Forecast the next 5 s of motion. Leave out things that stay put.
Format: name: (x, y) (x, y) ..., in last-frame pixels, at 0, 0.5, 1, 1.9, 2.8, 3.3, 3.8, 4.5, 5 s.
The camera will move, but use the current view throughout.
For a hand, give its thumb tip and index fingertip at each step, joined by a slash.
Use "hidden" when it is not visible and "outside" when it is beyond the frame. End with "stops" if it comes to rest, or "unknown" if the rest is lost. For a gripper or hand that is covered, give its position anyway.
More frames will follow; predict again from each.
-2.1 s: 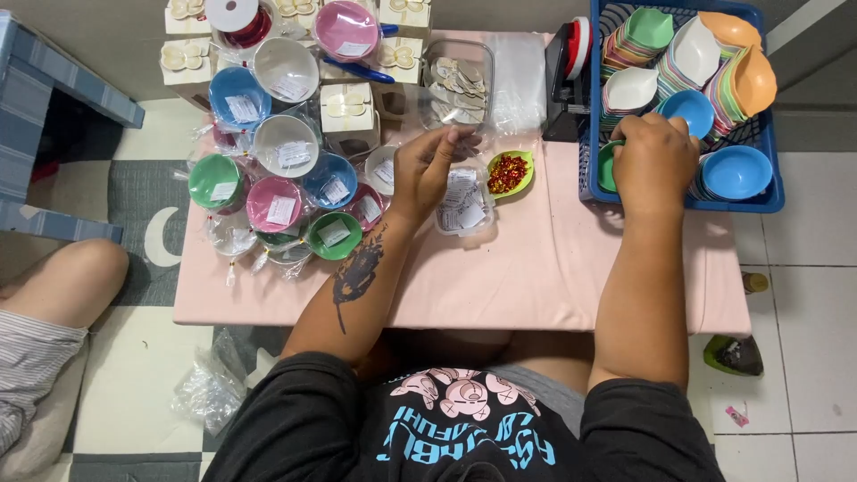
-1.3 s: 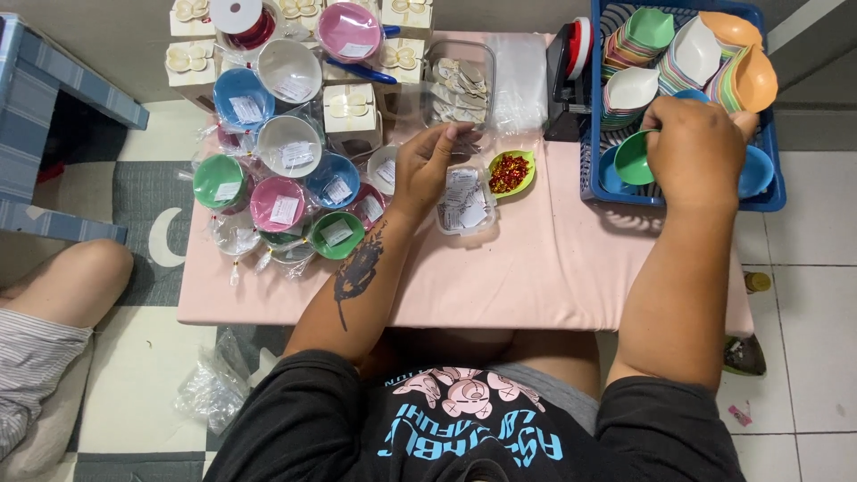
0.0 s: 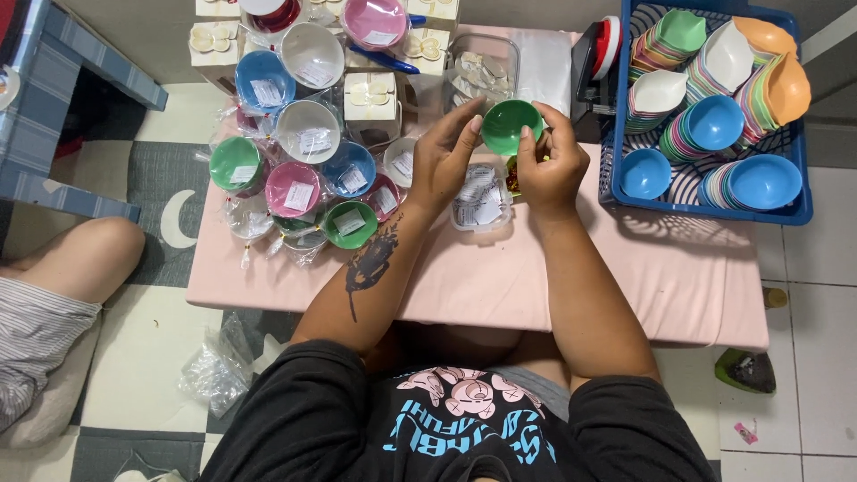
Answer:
small green plastic bowl: (510, 127) (498, 124) (486, 133) (507, 121) (492, 143) (499, 128) (488, 115) (440, 91) (460, 102)
clear plastic bag: (471, 118) (466, 113) (477, 126) (486, 112) (488, 136) (489, 121) (486, 115) (451, 101) (465, 109)
left hand: (476, 120)/(480, 95) (478, 128)/(447, 78) (501, 155)/(482, 107) (463, 118)/(463, 88) (483, 129)/(482, 110) (471, 130)/(463, 83) (493, 151)/(463, 86) (444, 118)/(415, 80) (463, 128)/(435, 83)
right hand: (532, 131)/(534, 103) (516, 139)/(523, 114) (517, 147)/(511, 128) (540, 126)/(538, 114) (550, 121)/(539, 120) (536, 129)/(539, 132) (530, 131)/(534, 139) (481, 203)/(482, 186) (485, 209)/(483, 188)

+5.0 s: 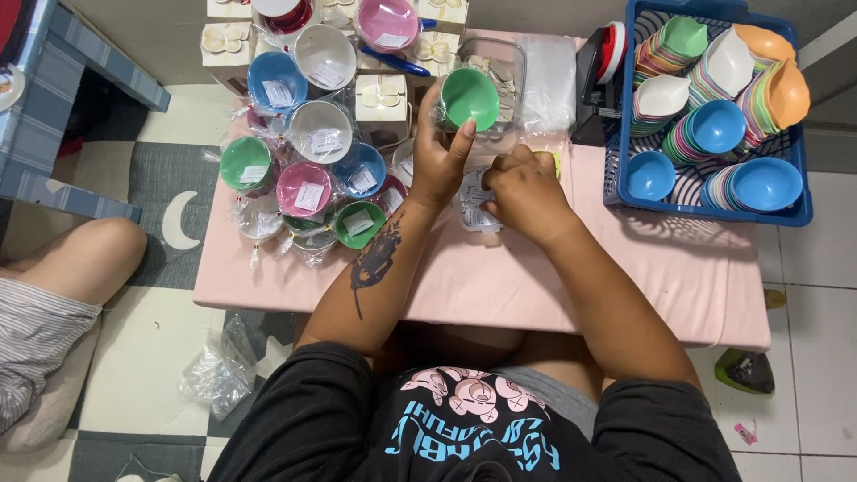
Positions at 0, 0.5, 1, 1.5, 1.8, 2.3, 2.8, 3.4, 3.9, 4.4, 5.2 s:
small green plastic bowl: (469, 100) (465, 103) (447, 91) (445, 93) (457, 97) (477, 102) (486, 110) (485, 109) (493, 125) stops
clear plastic bag: (474, 107) (472, 108) (459, 103) (460, 104) (469, 105) (484, 106) (490, 112) (492, 114) (502, 130) (505, 134) (505, 138)
small white paper label: hidden hidden (483, 171) (525, 121) (513, 118) (512, 111) (508, 113) (497, 120) (495, 142) (502, 138) (494, 148)
left hand: (471, 126)/(444, 81) (468, 127)/(444, 83) (444, 112)/(427, 79) (437, 115)/(421, 83) (449, 116)/(434, 80) (479, 128)/(460, 85) (483, 134)/(467, 90) (479, 132)/(463, 89) (479, 136)/(475, 94) (481, 130)/(482, 98) (473, 119)/(481, 101)
right hand: (491, 207)/(489, 187) (484, 198)/(483, 194) (498, 168)/(495, 161) (537, 144)/(538, 118) (535, 145)/(533, 116) (535, 151)/(530, 112) (544, 154)/(521, 118) (542, 161)/(534, 119) (493, 168)/(505, 145) (495, 157)/(504, 144) (523, 162)/(492, 142)

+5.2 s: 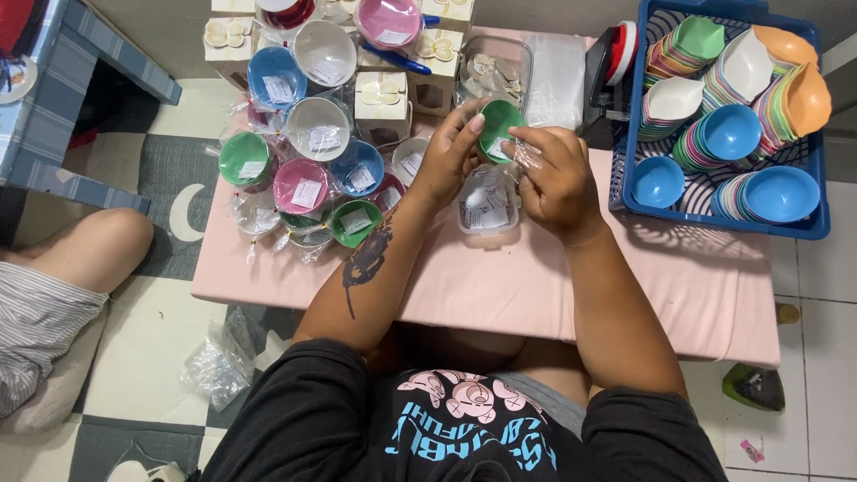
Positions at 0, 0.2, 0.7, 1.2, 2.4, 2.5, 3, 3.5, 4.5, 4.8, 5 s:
small white paper label: (499, 149) (502, 148) (504, 150) (514, 142) (501, 134) (501, 133) (496, 119) (511, 124) (500, 139) stops
left hand: (479, 119)/(487, 101) (477, 119)/(486, 100) (484, 120)/(490, 100) (500, 134)/(504, 111) (479, 119)/(483, 108) (480, 121)/(488, 109) (492, 147)/(476, 86) (490, 132)/(483, 96) (487, 122)/(492, 98) (488, 119)/(499, 96) (490, 119)/(501, 95)
right hand: (528, 165)/(497, 143) (513, 156)/(506, 151) (513, 151)/(514, 153) (519, 146)/(514, 142) (511, 170)/(510, 143) (514, 169)/(509, 143) (533, 147)/(541, 130) (540, 142)/(555, 124) (539, 136)/(545, 133) (531, 141)/(539, 137) (535, 138)/(539, 139)

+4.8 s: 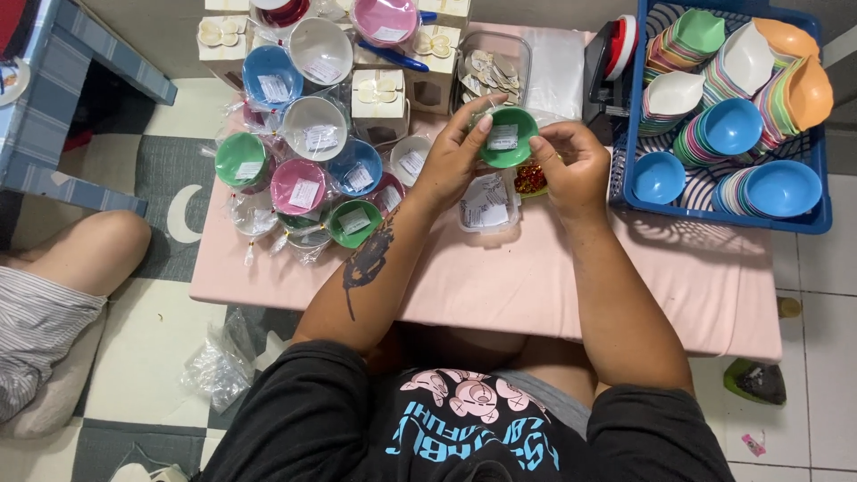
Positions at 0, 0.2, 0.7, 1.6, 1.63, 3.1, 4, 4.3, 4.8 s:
small green plastic bowl: (506, 137) (508, 138) (508, 134) (496, 145) (496, 145) (499, 154) (488, 148) (490, 146) (481, 146)
left hand: (487, 117)/(497, 93) (489, 117)/(500, 93) (476, 112)/(493, 89) (525, 170)/(511, 103) (525, 170)/(511, 104) (515, 163)/(521, 122) (494, 162)/(503, 143) (499, 161)/(503, 148) (493, 160)/(491, 148)
right hand: (530, 138)/(538, 134) (534, 136)/(539, 136) (547, 134)/(546, 131) (535, 143)/(531, 141) (537, 142)/(531, 141) (530, 142)/(543, 113) (519, 147)/(522, 129) (523, 146)/(528, 134) (500, 176)/(523, 120)

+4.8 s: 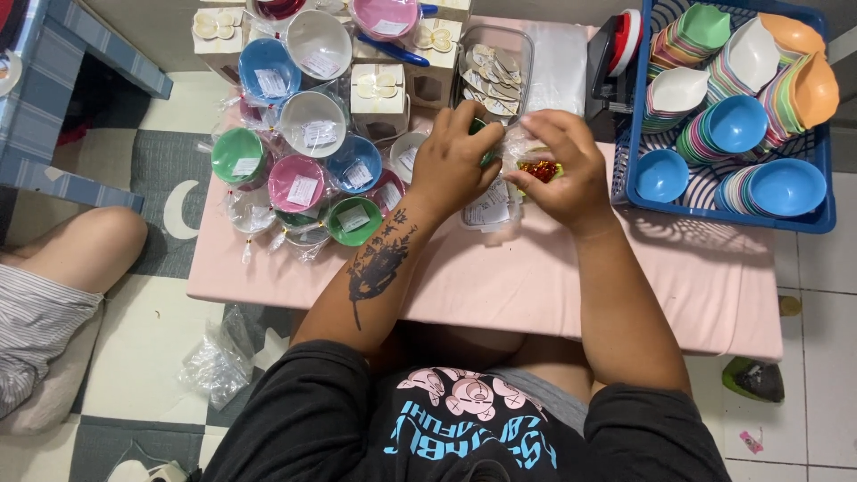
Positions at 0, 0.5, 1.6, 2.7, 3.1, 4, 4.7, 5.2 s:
small green plastic bowl: (481, 139) (486, 146) (486, 156) (489, 151) (495, 149) (499, 137) (499, 135) (495, 150)
clear plastic bag: (508, 145) (507, 151) (497, 161) (500, 156) (507, 151) (511, 141) (511, 141) (506, 150)
left hand: (492, 154)/(491, 142) (497, 162)/(497, 147) (493, 176)/(503, 152) (494, 158)/(497, 143) (507, 161)/(514, 130) (506, 157)/(511, 121) (508, 149)/(514, 126) (515, 169)/(511, 131)
right hand: (501, 171)/(524, 113) (520, 150)/(519, 142) (510, 164)/(506, 166) (510, 156)/(508, 153) (527, 150)/(523, 145) (528, 141)/(528, 139) (529, 142)/(529, 134) (522, 146)/(518, 147)

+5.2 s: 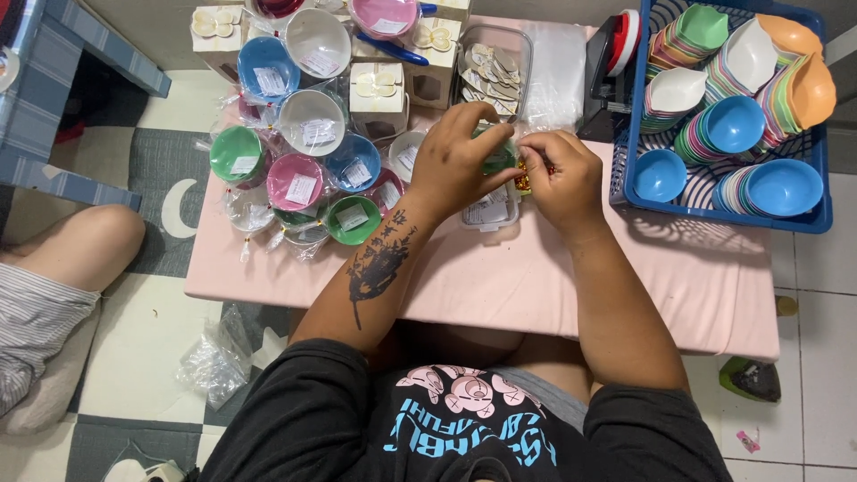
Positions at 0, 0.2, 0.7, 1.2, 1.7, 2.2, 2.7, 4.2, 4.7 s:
small green plastic bowl: (495, 149) (495, 148) (499, 131) (498, 143) (498, 143) (487, 164) (487, 177) (499, 147) (502, 139)
clear plastic bag: (506, 149) (505, 154) (511, 140) (512, 144) (514, 141) (495, 163) (493, 177) (508, 147) (507, 140)
left hand: (515, 168)/(511, 130) (505, 164)/(510, 145) (507, 153)/(523, 127) (511, 158)/(520, 138) (513, 155)/(512, 150) (500, 161)/(498, 160) (499, 181)/(496, 174) (511, 153)/(520, 114) (513, 158)/(505, 116)
right hand: (522, 145)/(518, 146) (515, 151)/(510, 150) (527, 146)/(516, 145) (530, 144)/(522, 145) (527, 146)/(524, 142) (512, 158)/(499, 159) (508, 175)/(504, 178) (521, 147)/(520, 144) (535, 152)/(529, 147)

